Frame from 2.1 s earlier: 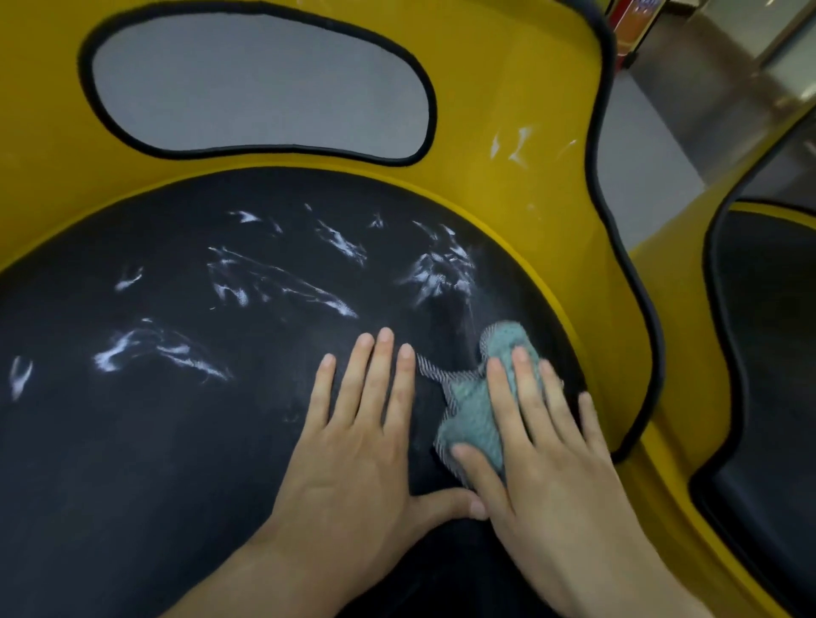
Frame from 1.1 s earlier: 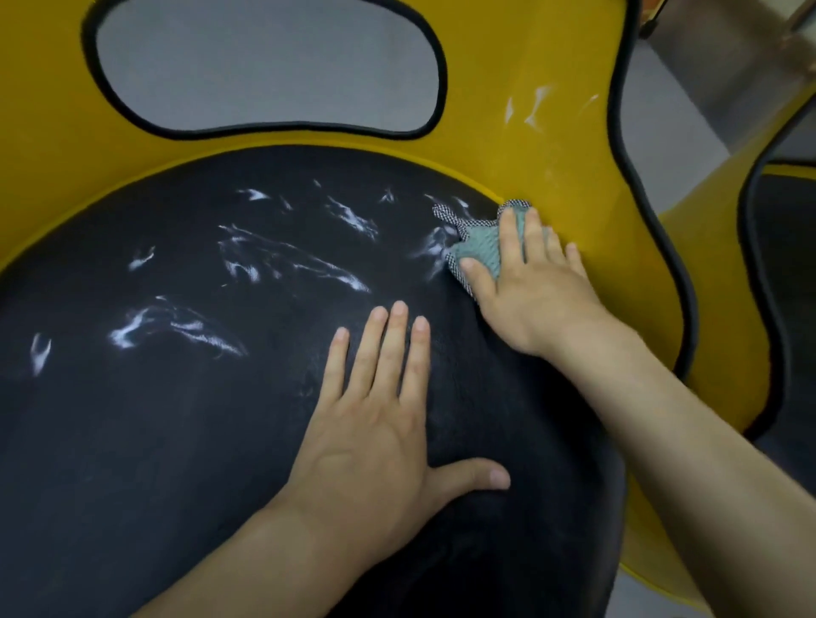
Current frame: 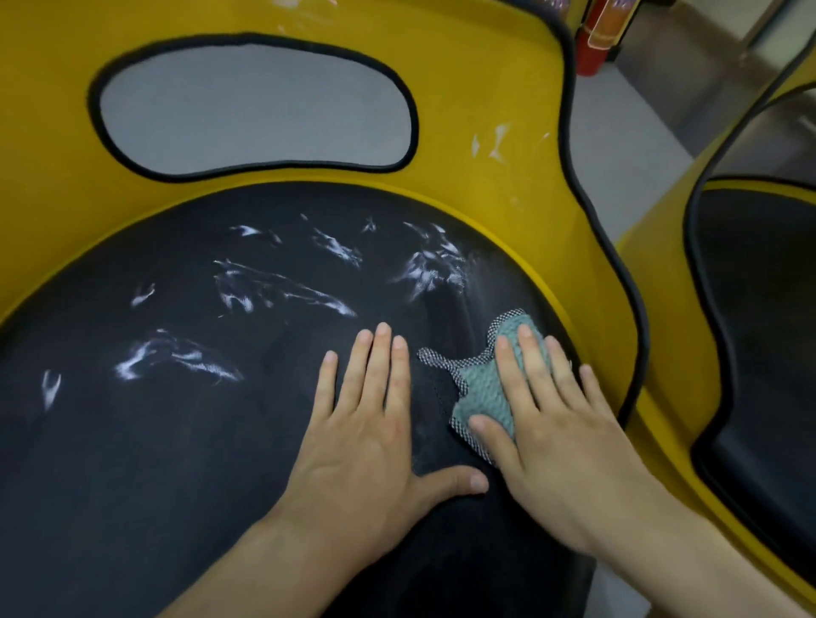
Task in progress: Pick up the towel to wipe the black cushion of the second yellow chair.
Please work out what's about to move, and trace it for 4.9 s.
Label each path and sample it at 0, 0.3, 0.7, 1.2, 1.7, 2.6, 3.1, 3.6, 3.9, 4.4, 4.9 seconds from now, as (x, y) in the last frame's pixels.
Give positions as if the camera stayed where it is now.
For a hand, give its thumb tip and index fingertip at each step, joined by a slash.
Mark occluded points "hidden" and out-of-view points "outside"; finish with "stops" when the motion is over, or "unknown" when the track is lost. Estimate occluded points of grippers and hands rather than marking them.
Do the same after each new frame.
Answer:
teal towel with mesh trim: (497, 385) (474, 277) (476, 315) (484, 372) (465, 303) (462, 324) (448, 314) (422, 255) (458, 332) (457, 307) (445, 311)
left hand: (489, 469)/(396, 352) (485, 466)/(394, 357) (488, 468)/(393, 360) (486, 467)/(392, 359) (485, 466)/(392, 362) (484, 464)/(391, 361) (485, 462)/(390, 361) (484, 463)/(391, 359) (493, 465)/(395, 334) (497, 463)/(401, 326) (464, 404)/(398, 298)
right hand: (477, 405)/(507, 337) (446, 288)/(483, 240) (451, 324)/(493, 267) (460, 404)/(496, 341) (447, 322)/(482, 264) (438, 337)/(475, 276) (432, 341)/(461, 274) (405, 274)/(429, 224) (447, 350)/(464, 284) (465, 331)/(466, 266) (460, 280)/(469, 266)

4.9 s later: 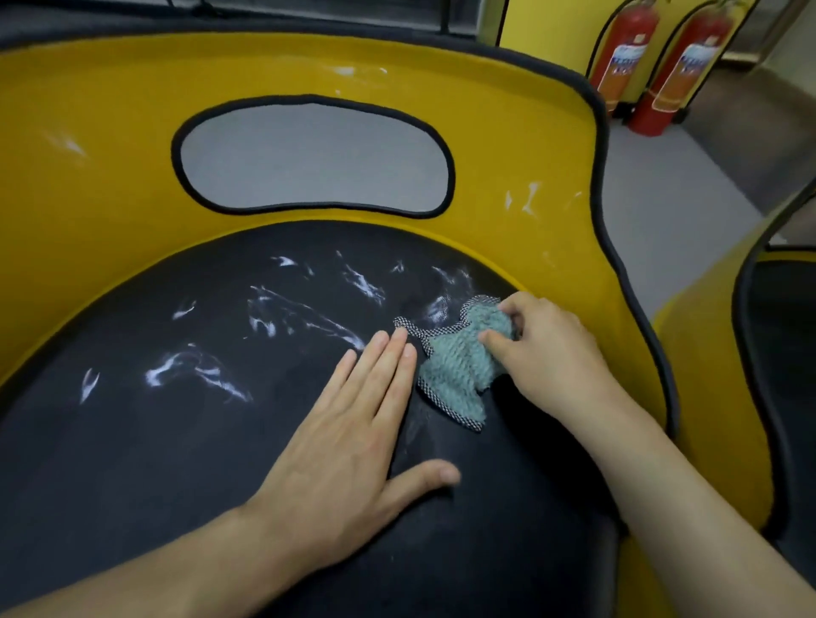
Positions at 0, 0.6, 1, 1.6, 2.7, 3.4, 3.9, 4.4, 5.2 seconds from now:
teal towel with mesh trim: (462, 358) (478, 360) (481, 378) (479, 368) (484, 370) (474, 372) (454, 315) (444, 294) (452, 358)
left hand: (461, 460)/(410, 339) (450, 450)/(404, 338) (449, 449)/(406, 342) (451, 453)/(406, 345) (452, 454)/(405, 343) (454, 457)/(407, 345) (455, 457)/(404, 348) (449, 455)/(396, 356) (425, 485)/(386, 387)
right hand: (479, 329)/(491, 316) (476, 352)/(482, 313) (491, 397)/(491, 321) (489, 400)/(476, 340) (494, 423)/(483, 377) (477, 407)/(472, 374) (451, 355)/(453, 317) (444, 319)/(445, 284) (457, 391)/(458, 359)

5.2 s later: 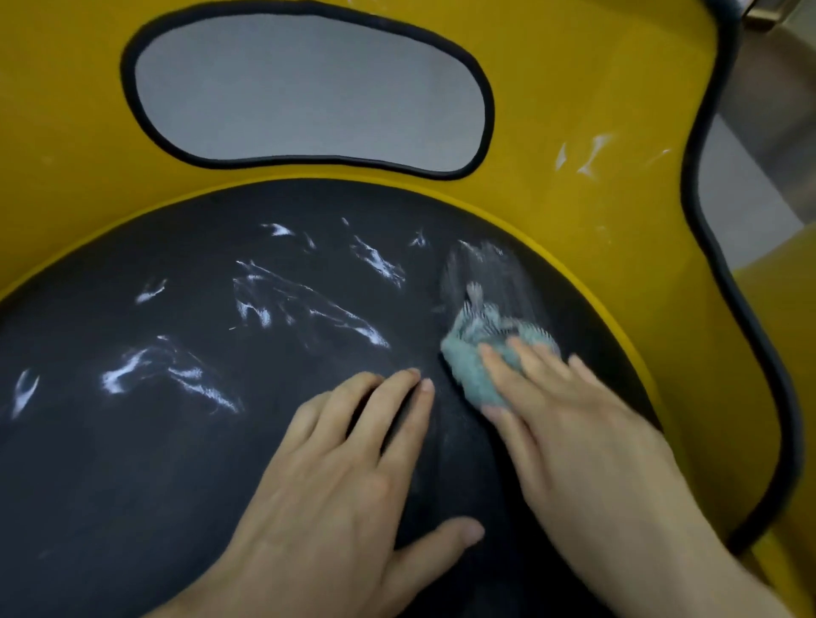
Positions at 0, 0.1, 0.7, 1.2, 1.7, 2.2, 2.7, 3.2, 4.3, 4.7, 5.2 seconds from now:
teal towel with mesh trim: (491, 356) (493, 364) (467, 298) (477, 345) (488, 337) (385, 205) (482, 314) (420, 227) (434, 215) (482, 330) (487, 293)
left hand: (465, 518)/(410, 391) (477, 499)/(409, 373) (476, 494)/(408, 371) (480, 494)/(411, 371) (481, 492)/(412, 367) (480, 490)/(413, 364) (480, 492)/(413, 363) (478, 493)/(410, 365) (481, 491)/(411, 367) (481, 492)/(412, 372) (495, 489)/(425, 352)
right hand: (500, 399)/(495, 356) (502, 403)/(499, 356) (469, 327)/(471, 295) (485, 368)/(467, 323) (499, 366)/(493, 353) (377, 213)/(389, 190) (476, 341)/(450, 278) (421, 248)/(418, 220) (436, 228)/(436, 217) (479, 359)/(480, 312) (485, 315)/(488, 262)

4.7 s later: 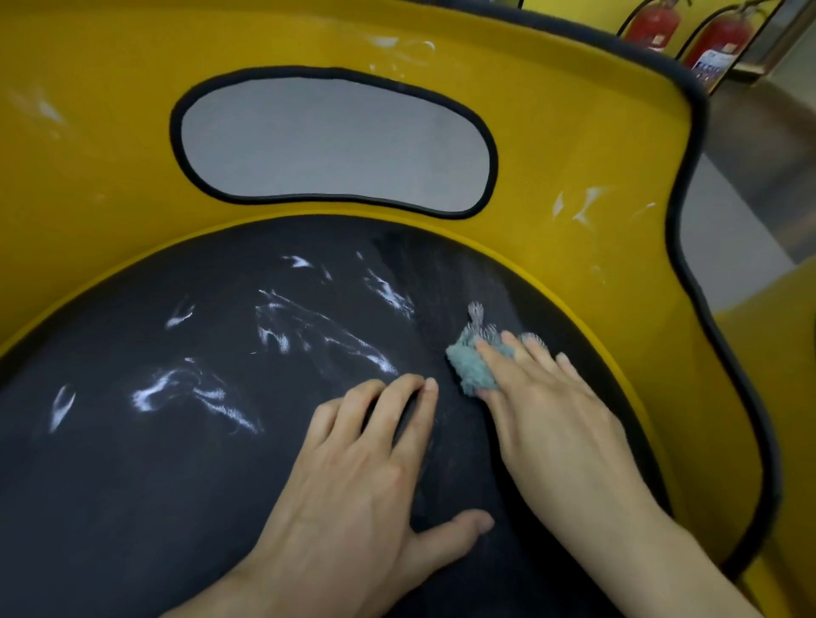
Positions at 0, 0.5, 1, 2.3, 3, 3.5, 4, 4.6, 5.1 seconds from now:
teal towel with mesh trim: (486, 361) (490, 326) (473, 275) (517, 350) (484, 277) (569, 335) (481, 315) (481, 360) (488, 369)
left hand: (484, 517)/(419, 399) (497, 513)/(432, 381) (480, 520)/(419, 402) (480, 520)/(415, 402) (477, 521)/(419, 400) stops
right hand: (483, 388)/(483, 343) (489, 347)/(491, 297) (474, 293)/(474, 252) (528, 387)/(523, 337) (488, 292)/(489, 260) (559, 363)/(569, 327) (489, 344)/(486, 296) (524, 321)/(518, 327) (506, 407)/(496, 350)

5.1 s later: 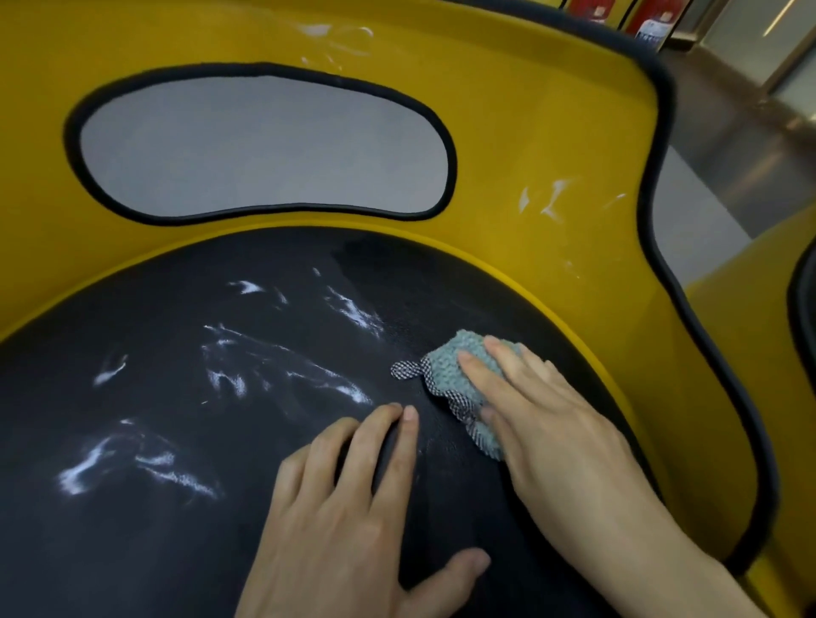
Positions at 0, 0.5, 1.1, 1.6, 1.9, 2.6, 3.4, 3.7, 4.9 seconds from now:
teal towel with mesh trim: (468, 381) (527, 340) (470, 386) (425, 294) (436, 459) (433, 439) (397, 387) (369, 333) (351, 324)
left hand: (479, 559)/(401, 427) (480, 560)/(402, 426) (473, 558)/(397, 431) (445, 563)/(391, 448) (405, 567)/(334, 470) (441, 533)/(338, 422) (397, 460)/(293, 389) (400, 454)/(286, 380) (396, 431)/(298, 362)
right hand: (490, 420)/(474, 360) (538, 376)/(523, 324) (501, 453)/(474, 371) (443, 315)/(422, 264) (473, 487)/(425, 428) (470, 527)/(416, 416) (441, 431)/(389, 361) (400, 365)/(357, 305) (375, 357)/(336, 293)

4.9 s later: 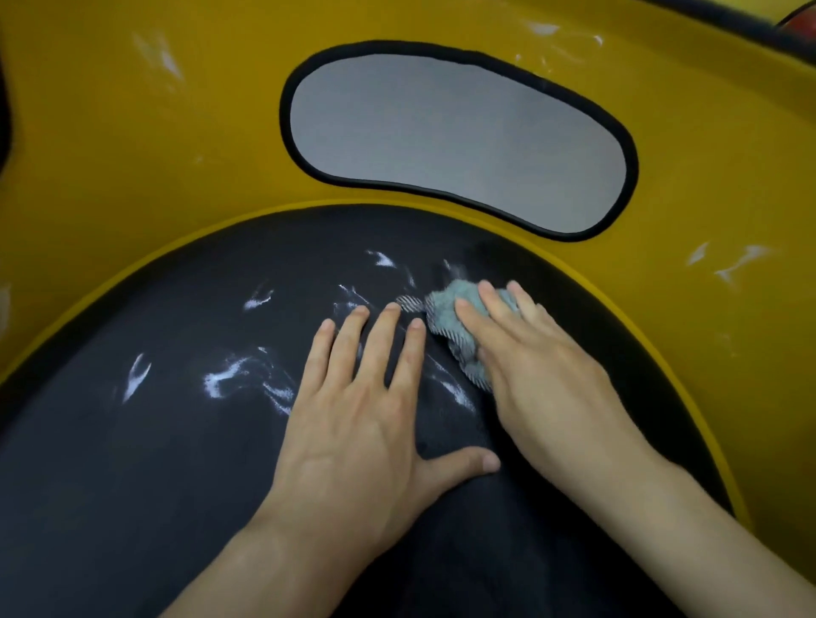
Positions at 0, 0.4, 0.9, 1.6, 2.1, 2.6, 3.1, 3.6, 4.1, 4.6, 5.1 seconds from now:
teal towel with mesh trim: (468, 325) (447, 266) (454, 308) (475, 352) (457, 332) (465, 341) (442, 296) (428, 257) (425, 248) (489, 368) (451, 316)
left hand: (495, 448)/(407, 344) (494, 446)/(404, 344) (499, 444)/(410, 335) (501, 445)/(418, 311) (501, 447)/(416, 311) (501, 444)/(420, 302) (497, 442)/(418, 299) (495, 446)/(420, 300) (499, 443)/(420, 298) (500, 443)/(418, 317) (499, 443)/(420, 296)
right hand: (481, 365)/(463, 291) (473, 286)/(444, 223) (474, 329)/(448, 257) (487, 401)/(470, 307) (473, 372)/(452, 290) (480, 379)/(459, 300) (466, 313)/(437, 259) (449, 277)/(424, 229) (439, 266)/(428, 220) (504, 392)/(474, 321) (459, 326)/(464, 274)

